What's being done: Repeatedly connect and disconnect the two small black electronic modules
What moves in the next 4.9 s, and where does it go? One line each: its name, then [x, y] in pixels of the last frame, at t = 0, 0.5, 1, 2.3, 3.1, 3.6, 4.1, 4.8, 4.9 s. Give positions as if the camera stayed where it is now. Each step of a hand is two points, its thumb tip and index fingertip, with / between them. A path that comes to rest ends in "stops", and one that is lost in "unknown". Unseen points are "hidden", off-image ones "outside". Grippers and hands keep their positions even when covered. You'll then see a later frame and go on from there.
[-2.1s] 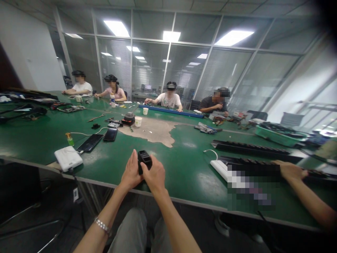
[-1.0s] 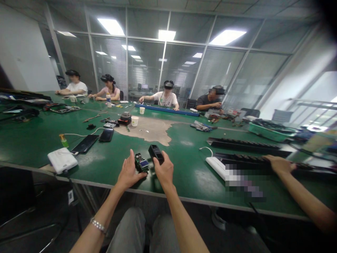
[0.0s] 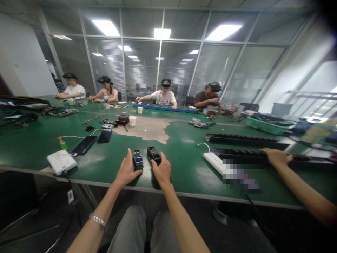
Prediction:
black plastic module casing: [154, 155] [140, 153] [137, 154] [135, 155] [136, 157] [150, 152] [151, 152] [138, 151] [137, 151]
left hand: [141, 170]/[129, 149] [140, 170]/[127, 149] [135, 164]/[127, 149] [137, 167]/[126, 149] [137, 166]/[128, 149] [140, 167]/[127, 149] stops
right hand: [154, 160]/[162, 152] [139, 157]/[149, 148] [135, 161]/[144, 150] [135, 161]/[139, 155] [135, 161]/[139, 157] [151, 156]/[154, 151] [151, 159]/[158, 151] [140, 157]/[143, 150] [139, 157]/[142, 150]

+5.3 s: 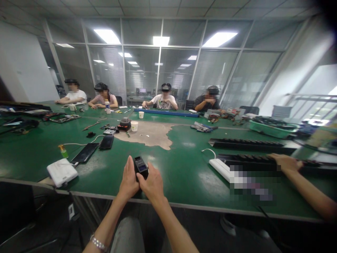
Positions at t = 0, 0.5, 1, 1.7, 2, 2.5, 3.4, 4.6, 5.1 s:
black plastic module casing: [141, 166] [141, 167] [156, 157] [154, 161] [151, 158] [139, 163] [140, 166] [149, 160] [148, 160]
right hand: [141, 173]/[148, 162] [141, 173]/[146, 165] [157, 162]/[160, 156] [155, 167]/[161, 159] [152, 165]/[156, 157] [140, 169]/[145, 159] [140, 173]/[143, 164] [153, 167]/[154, 162] [149, 165]/[153, 159]

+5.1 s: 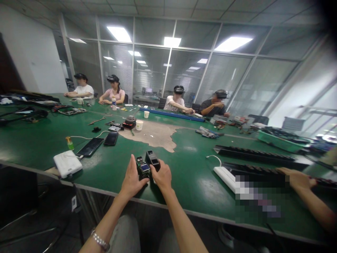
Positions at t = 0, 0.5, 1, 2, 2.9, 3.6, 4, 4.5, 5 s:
black plastic module casing: [153, 160] [144, 160] [144, 165] [158, 161] [158, 162] [144, 166] [145, 168] [146, 158] [157, 162]
left hand: [147, 178]/[133, 156] [148, 177]/[132, 156] [142, 175]/[133, 156] [146, 176]/[134, 156] [145, 175]/[136, 156] [142, 174]/[135, 157] [140, 176]/[137, 158] [145, 178]/[132, 157] [150, 180]/[136, 157]
right hand: [153, 165]/[158, 160] [146, 165]/[149, 160] [143, 174]/[150, 164] [159, 167]/[163, 162] [159, 168]/[163, 163] [144, 172]/[150, 165] [144, 174]/[152, 165] [150, 164]/[152, 161] [159, 169]/[166, 162]

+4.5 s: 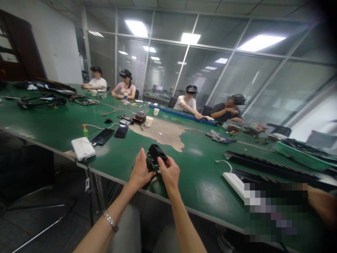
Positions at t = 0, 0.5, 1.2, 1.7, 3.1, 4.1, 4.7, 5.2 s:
black plastic module casing: [157, 153] [166, 159] [167, 159] [168, 154] [154, 155] [165, 150] [169, 162] [169, 161]
left hand: [154, 172]/[143, 150] [159, 174]/[147, 151] [155, 169]/[146, 148] [142, 153]/[143, 159] [145, 160]/[145, 150] [153, 171]/[146, 147] stops
right hand: [161, 159]/[163, 156] [169, 165]/[175, 160] [169, 166]/[175, 161] [172, 161]/[176, 157] [154, 161]/[161, 152] [165, 158]/[173, 149] [168, 168]/[178, 159] [169, 169]/[176, 162]

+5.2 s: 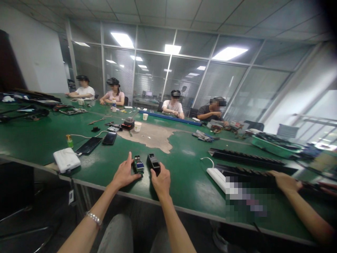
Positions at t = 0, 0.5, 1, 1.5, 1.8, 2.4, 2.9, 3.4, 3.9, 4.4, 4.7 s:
black plastic module casing: [154, 163] [151, 160] [140, 158] [138, 164] [139, 164] [150, 155] [151, 162] [150, 162] [144, 157] [137, 159] [137, 164]
circuit board module with small screen: [138, 164] [137, 164] [134, 165] [135, 165] [136, 165] [138, 166] [138, 164] [137, 163] [137, 165] [132, 167] [134, 167]
right hand: [154, 170]/[160, 163] [153, 166]/[158, 159] [141, 163]/[146, 156] [140, 167]/[146, 161] [137, 169]/[145, 162] [150, 159]/[154, 156] [151, 166]/[159, 161] [150, 167]/[156, 163] [144, 162]/[148, 158] [136, 162]/[141, 159] [138, 167]/[146, 161]

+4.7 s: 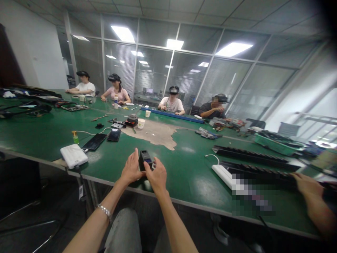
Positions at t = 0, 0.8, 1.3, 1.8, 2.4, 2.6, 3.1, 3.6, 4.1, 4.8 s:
black plastic module casing: [146, 160] [158, 150] [156, 156] [157, 157] [147, 153] [145, 159] [145, 160] [147, 160] [151, 152] [160, 157]
left hand: [145, 171]/[136, 149] [149, 173]/[138, 149] [149, 171]/[137, 149] [148, 169]/[136, 148] [144, 168]/[136, 148] [136, 162]/[132, 147] [139, 163]/[141, 153] [139, 158]/[140, 153] [138, 161]/[137, 150] [150, 170]/[138, 148]
right hand: [147, 163]/[154, 157] [158, 155]/[162, 151] [157, 161]/[162, 156] [158, 161]/[162, 157] [147, 159]/[152, 153] [145, 163]/[151, 155] [144, 167]/[151, 158] [145, 165]/[153, 158] [153, 158]/[156, 153] [159, 161]/[168, 155]

